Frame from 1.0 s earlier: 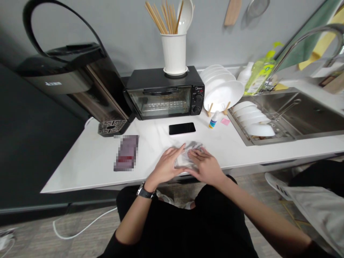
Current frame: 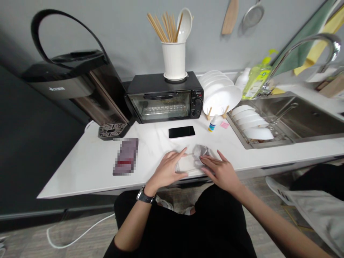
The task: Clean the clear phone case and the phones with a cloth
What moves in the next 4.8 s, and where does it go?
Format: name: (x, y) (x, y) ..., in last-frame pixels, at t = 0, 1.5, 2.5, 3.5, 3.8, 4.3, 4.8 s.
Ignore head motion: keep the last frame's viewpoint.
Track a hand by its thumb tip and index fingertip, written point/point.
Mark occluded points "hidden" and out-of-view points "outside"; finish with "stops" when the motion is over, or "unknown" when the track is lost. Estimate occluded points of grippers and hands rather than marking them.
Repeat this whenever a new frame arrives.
light grey cloth: (202, 155) (194, 162) (186, 163) (183, 164) (201, 157) (202, 155) (205, 155)
right hand: (201, 169)/(197, 159) (204, 180)/(194, 171) (184, 189)/(180, 174) (179, 189)/(176, 173) (199, 169)/(195, 160) (199, 169)/(196, 158) (205, 169)/(200, 160)

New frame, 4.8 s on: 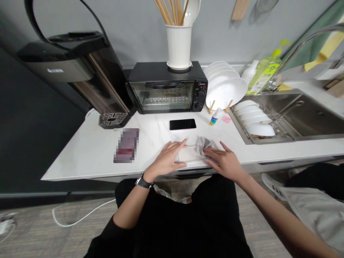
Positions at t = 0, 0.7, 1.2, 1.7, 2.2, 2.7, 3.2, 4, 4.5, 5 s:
light grey cloth: (205, 148) (187, 151) (188, 151) (196, 148) (200, 148) (202, 148) (201, 149) (186, 156) (182, 156) (181, 156)
right hand: (204, 161)/(200, 153) (185, 170)/(182, 153) (186, 168)/(184, 153) (190, 167)/(188, 153) (193, 163)/(192, 152) (196, 163)/(195, 152) (200, 162)/(197, 152) (184, 180)/(179, 167) (181, 182)/(177, 166) (179, 180)/(176, 167)

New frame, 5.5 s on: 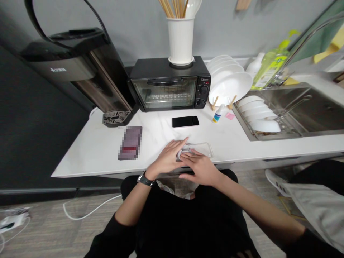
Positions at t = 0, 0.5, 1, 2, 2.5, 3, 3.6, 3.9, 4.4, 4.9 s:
clear phone case: (195, 151) (194, 148) (194, 150) (195, 150) (193, 148) (194, 147) (195, 145) (194, 144) (190, 143) (191, 142)
light grey cloth: (184, 154) (182, 153) (188, 150) (188, 150) (204, 148) (221, 138) (191, 147) (187, 149) (183, 148) (179, 151)
right hand: (179, 177)/(178, 160) (180, 171)/(179, 155) (185, 168)/(183, 153) (185, 167)/(183, 153) (205, 157)/(204, 155) (234, 137)/(224, 133) (188, 153)/(182, 145) (193, 152)/(182, 142) (184, 160)/(178, 144) (182, 162)/(176, 145)

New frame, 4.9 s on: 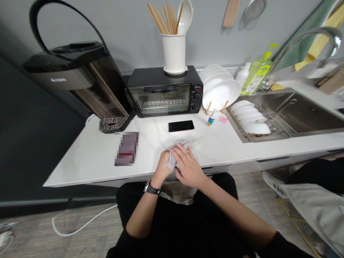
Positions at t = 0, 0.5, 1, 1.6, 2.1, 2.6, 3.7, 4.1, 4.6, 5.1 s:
light grey cloth: (176, 156) (178, 155) (186, 149) (187, 149) (194, 143) (195, 143) (195, 143) (183, 152) (178, 153) (176, 156)
left hand: (178, 156)/(179, 162) (178, 154)/(181, 159) (180, 154)/(182, 158) (179, 153)/(183, 156) (181, 152)/(184, 153) (181, 152)/(185, 152) (180, 152)/(186, 151) (178, 155)/(181, 158) (177, 156)/(179, 160) (178, 158)/(178, 162)
right hand: (179, 166)/(173, 149) (178, 165)/(177, 146) (184, 159)/(185, 141) (187, 158)/(186, 140) (191, 153)/(190, 135) (194, 151)/(192, 134) (195, 150)/(193, 134) (187, 159)/(181, 144) (182, 165)/(175, 150) (181, 166)/(171, 151)

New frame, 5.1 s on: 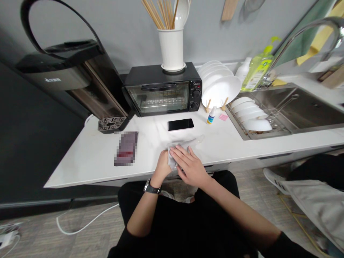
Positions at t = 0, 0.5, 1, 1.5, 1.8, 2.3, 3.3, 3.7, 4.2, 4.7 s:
light grey cloth: (175, 155) (175, 155) (179, 151) (186, 148) (179, 153) (175, 155) (175, 156) (178, 152) (185, 147) (195, 140)
left hand: (178, 157)/(178, 161) (178, 155)/(179, 159) (177, 154)/(180, 156) (178, 152)/(182, 154) (176, 155)/(179, 159) (176, 158)/(177, 158) (179, 157)/(179, 157) (179, 155)/(181, 156) (179, 154)/(181, 156) (180, 151)/(183, 153)
right hand: (180, 165)/(171, 150) (179, 167)/(173, 148) (176, 162)/(179, 141) (179, 158)/(187, 136) (177, 167)/(175, 147) (171, 171)/(170, 149) (172, 171)/(172, 147) (175, 163)/(179, 140) (179, 157)/(183, 136) (186, 149)/(192, 129)

